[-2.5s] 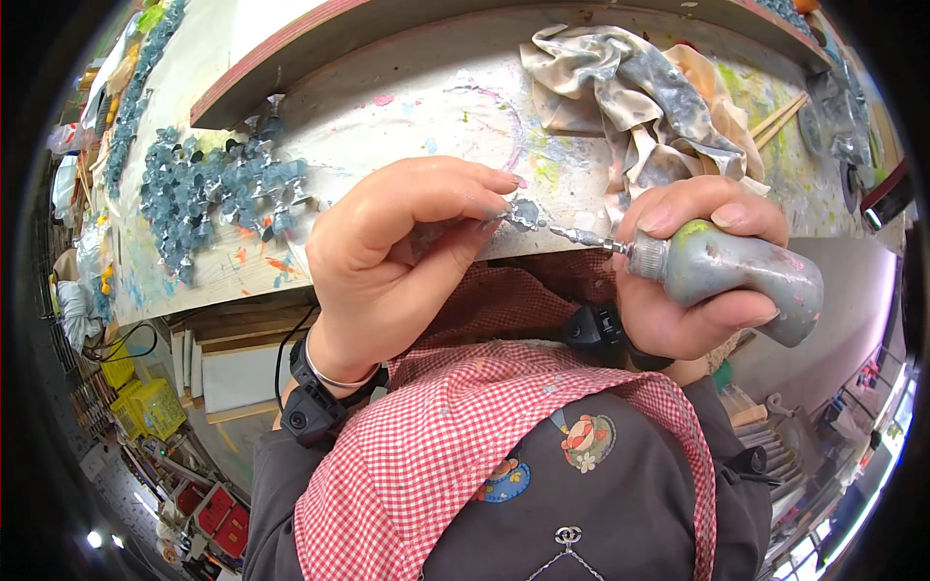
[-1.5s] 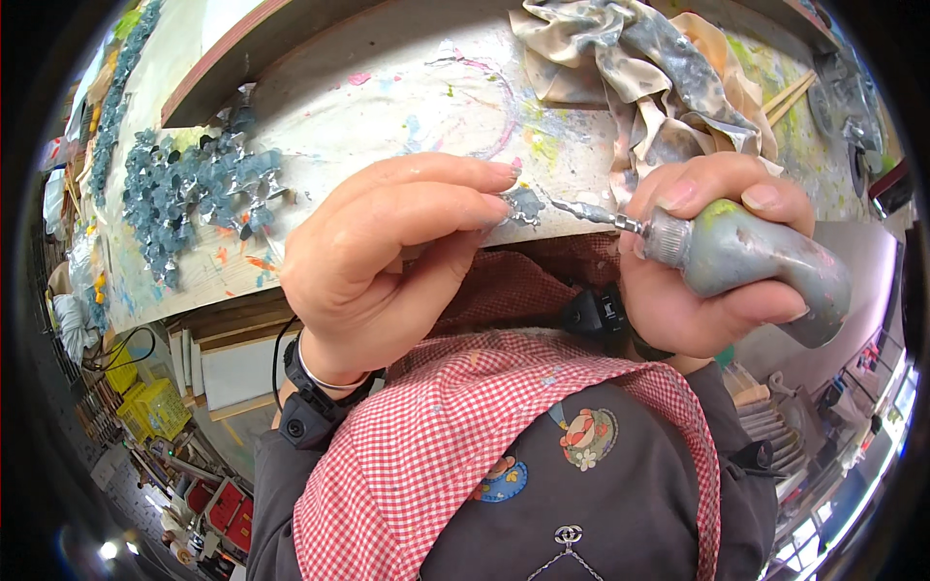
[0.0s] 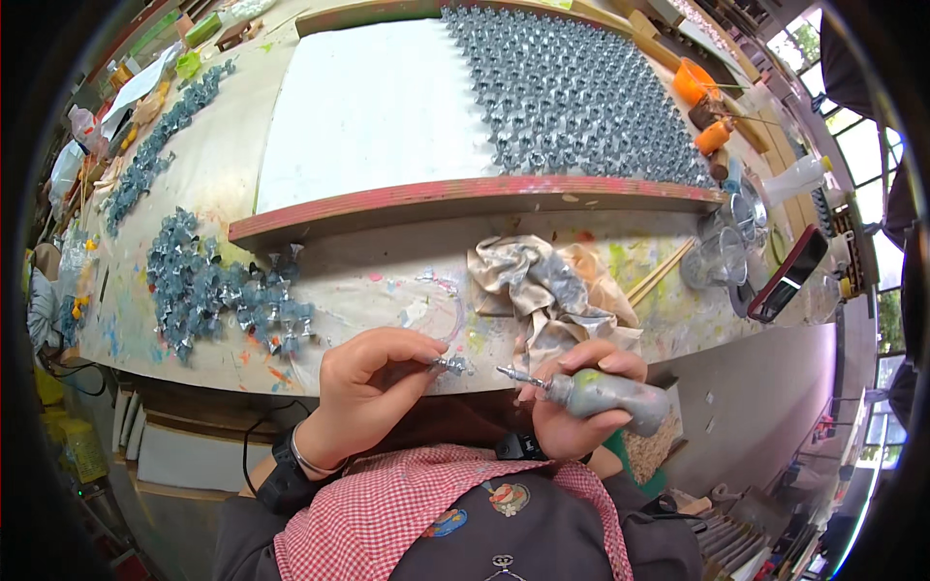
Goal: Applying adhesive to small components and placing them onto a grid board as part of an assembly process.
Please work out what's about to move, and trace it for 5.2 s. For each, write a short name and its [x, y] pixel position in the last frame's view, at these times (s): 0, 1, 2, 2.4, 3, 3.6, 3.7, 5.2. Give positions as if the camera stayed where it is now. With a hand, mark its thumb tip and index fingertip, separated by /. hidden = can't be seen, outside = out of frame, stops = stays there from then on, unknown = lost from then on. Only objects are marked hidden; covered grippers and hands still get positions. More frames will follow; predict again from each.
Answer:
gray squeeze bottle with metal nozzle: [610, 397] [648, 384] [645, 392] [644, 394] [643, 396] [644, 393] [643, 389] [587, 451]
small blue-gray and silver component: [453, 365] [491, 230] [487, 147] [492, 150] [508, 164] [510, 163] [511, 162] hidden
left hand: [426, 372]/[435, 356] [482, 185]/[503, 157] [493, 149]/[496, 146] [496, 153]/[501, 150] [493, 157]/[500, 156] [490, 156]/[501, 155] [491, 156]/[501, 154] [437, 387]/[448, 373]
right hand: [625, 429]/[612, 355] [620, 395]/[657, 349] [603, 416]/[653, 358] [604, 420]/[651, 360] [602, 411]/[644, 363] [607, 411]/[643, 364] [608, 410]/[643, 362] [548, 448]/[584, 415]

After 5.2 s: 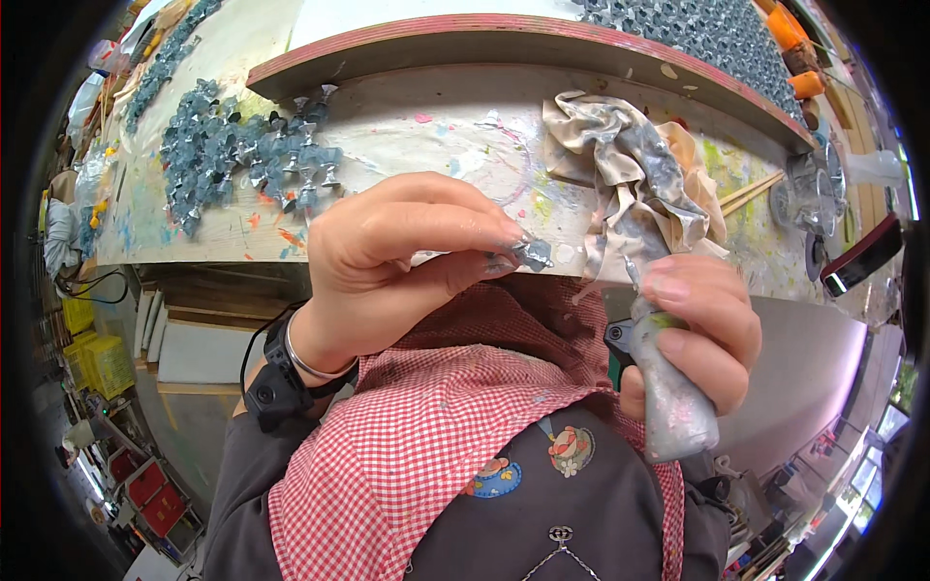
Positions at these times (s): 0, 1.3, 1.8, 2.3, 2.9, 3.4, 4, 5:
gray squeeze bottle with metal nozzle: [670, 385] [703, 346] [680, 291] [677, 292] [675, 294] [670, 296] [675, 302] [689, 304]
left hand: [482, 262]/[501, 239] [468, 260]/[485, 229] [484, 246]/[508, 222] [487, 249]/[510, 230] [488, 245]/[510, 223] [493, 250]/[515, 233] [486, 244]/[515, 225] [487, 239]/[517, 218]
right hand: [618, 370]/[679, 332] [700, 424]/[714, 285] [713, 352]/[680, 226] unknown

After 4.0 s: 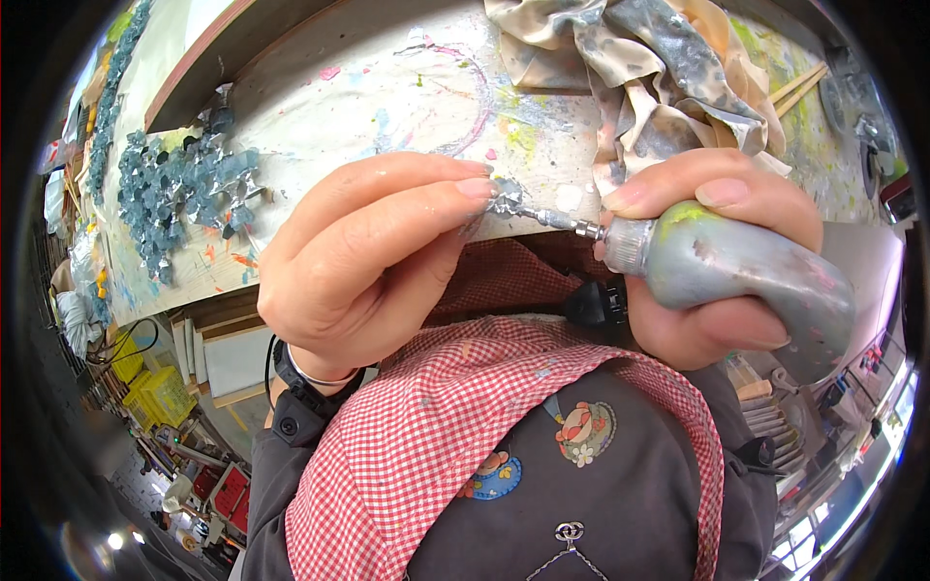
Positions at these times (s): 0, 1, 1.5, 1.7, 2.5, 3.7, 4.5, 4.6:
gray squeeze bottle with metal nozzle: [737, 267] [756, 265] [757, 280] [739, 268] [749, 260] [767, 274] [772, 274] [764, 269]
small blue-gray and silver component: [504, 199] [509, 202] [510, 201] [513, 199] [513, 196] [497, 206] [489, 193] [487, 192]
left hand: [451, 210]/[473, 182] [449, 204]/[471, 172] [448, 211]/[460, 165] [454, 214]/[460, 179] [462, 214]/[466, 178] [442, 207]/[437, 165] [436, 203]/[438, 175] [439, 202]/[442, 175]
right hand: [811, 385]/[784, 201] [814, 384]/[799, 211] [805, 381]/[770, 201] [808, 386]/[776, 210] [809, 386]/[762, 198] [801, 380]/[737, 165] [803, 380]/[729, 166] [795, 376]/[717, 158]

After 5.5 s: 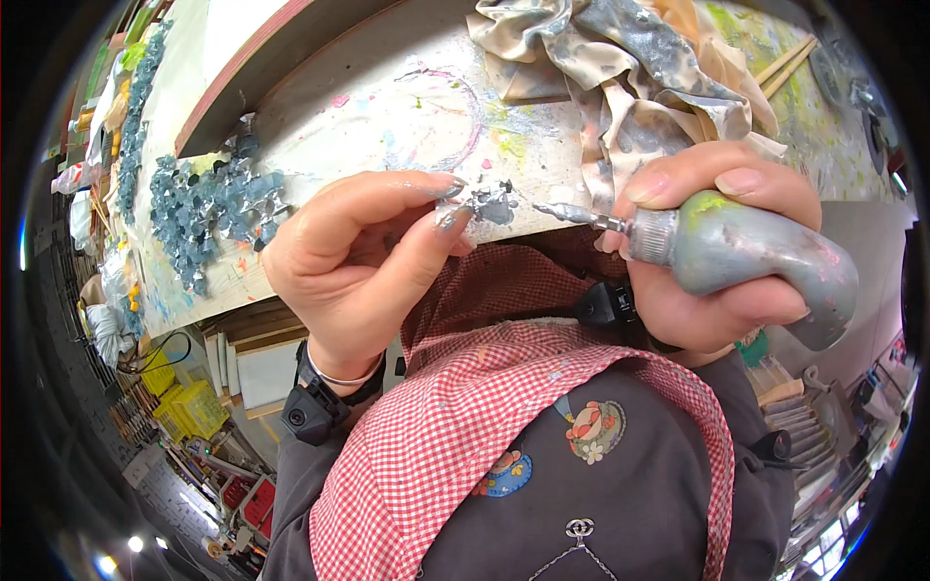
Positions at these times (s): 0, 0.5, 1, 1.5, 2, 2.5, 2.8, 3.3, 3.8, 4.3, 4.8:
gray squeeze bottle with metal nozzle: [748, 251] [719, 246] [748, 244] [747, 244] [757, 240] [722, 214] [720, 208] [751, 237] [727, 233] [731, 237] [739, 230]
small blue-gray and silver component: [493, 205] [492, 201] [534, 179] [494, 180] [519, 208] [522, 213] [524, 210] [520, 199] [523, 201] stops
left hand: [443, 216]/[438, 184] [446, 216]/[444, 181] [499, 217]/[496, 187] [464, 196]/[455, 150] [477, 223]/[472, 183] [471, 224]/[475, 195] [470, 217]/[485, 190] [477, 221]/[488, 205] [481, 239]/[494, 220] [485, 237]/[494, 223] [492, 236]/[496, 225]
right hand: [785, 365]/[758, 155] [762, 338]/[715, 136] [786, 305]/[750, 168] [778, 324]/[757, 168] [808, 314]/[736, 135] [775, 278]/[691, 111] [771, 264]/[682, 100] [804, 298]/[733, 136] [773, 315]/[692, 139] [778, 338]/[712, 158] [788, 347]/[725, 171]

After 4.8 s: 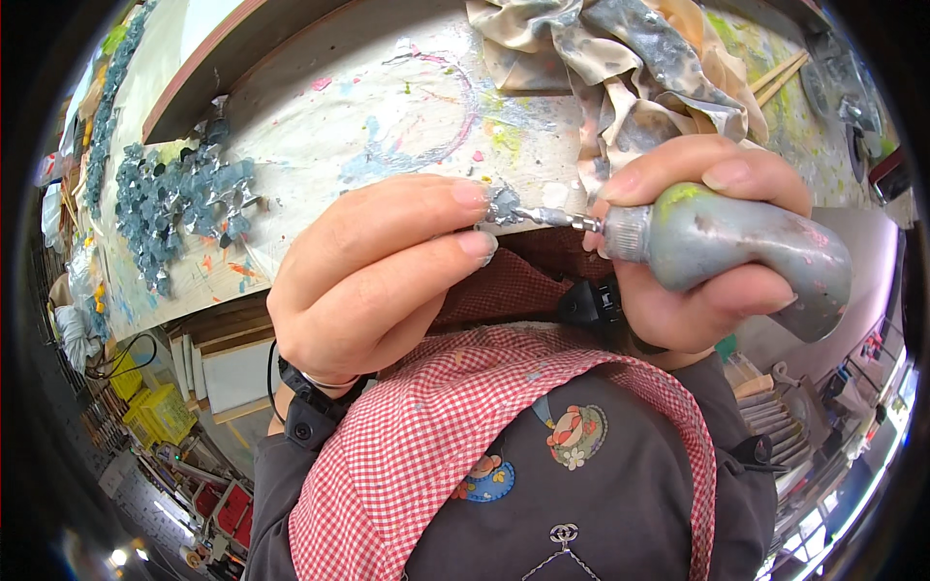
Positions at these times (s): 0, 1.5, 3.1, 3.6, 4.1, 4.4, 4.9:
gray squeeze bottle with metal nozzle: [734, 244] [733, 240] [719, 210] [725, 223] [725, 231] [732, 234] [736, 253]
left hand: [461, 240]/[468, 230] [451, 235]/[465, 221] [455, 221]/[465, 193] [449, 218]/[458, 189] [451, 221]/[464, 187] [443, 215]/[455, 181] [433, 215]/[436, 183]
right hand: [779, 363]/[724, 181] [806, 330]/[752, 151] [757, 274]/[688, 109] [784, 283]/[683, 109] [756, 306]/[685, 114] [759, 292]/[685, 103] [795, 350]/[766, 172]

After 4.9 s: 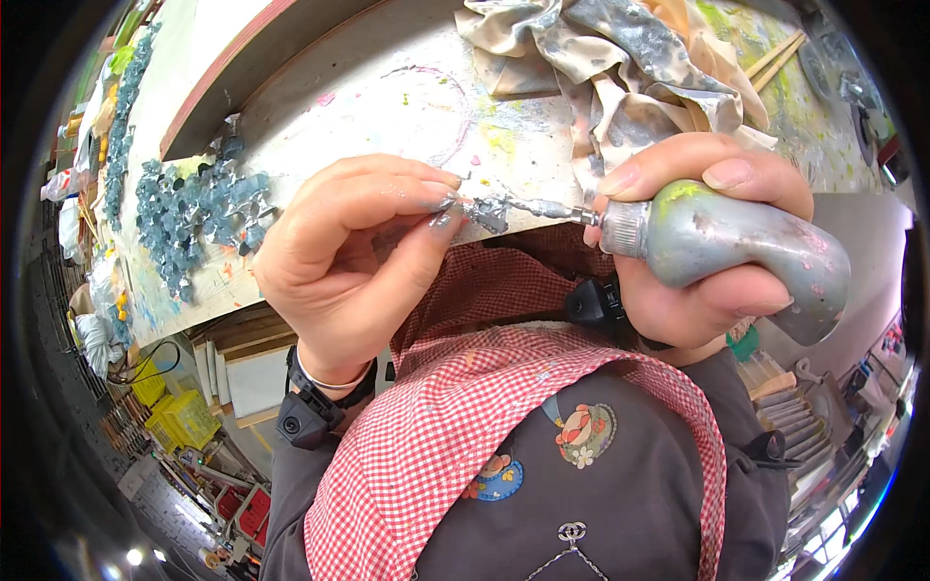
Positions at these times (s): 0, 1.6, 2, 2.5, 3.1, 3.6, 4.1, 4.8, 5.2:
gray squeeze bottle with metal nozzle: [731, 243] [735, 219] [728, 204] [739, 237] [751, 238] [764, 219] [764, 243] [829, 211] [827, 220]
small blue-gray and silver component: [487, 214] [482, 220] [485, 221] [489, 217] [488, 207] [500, 188] [453, 190] outside outside
left hand: [434, 219]/[432, 190] [434, 242]/[433, 236] [436, 243]/[433, 239] [447, 241]/[442, 229] [432, 222]/[420, 192] [442, 200]/[443, 167] [435, 211]/[436, 178] outside outside
right hand: [799, 344]/[756, 156] [823, 306]/[716, 134] [810, 302]/[692, 118] [820, 315]/[737, 140] [801, 332]/[751, 149] [812, 282]/[751, 123] [811, 286]/[743, 172] [853, 242]/[819, 159] [845, 246]/[817, 168]

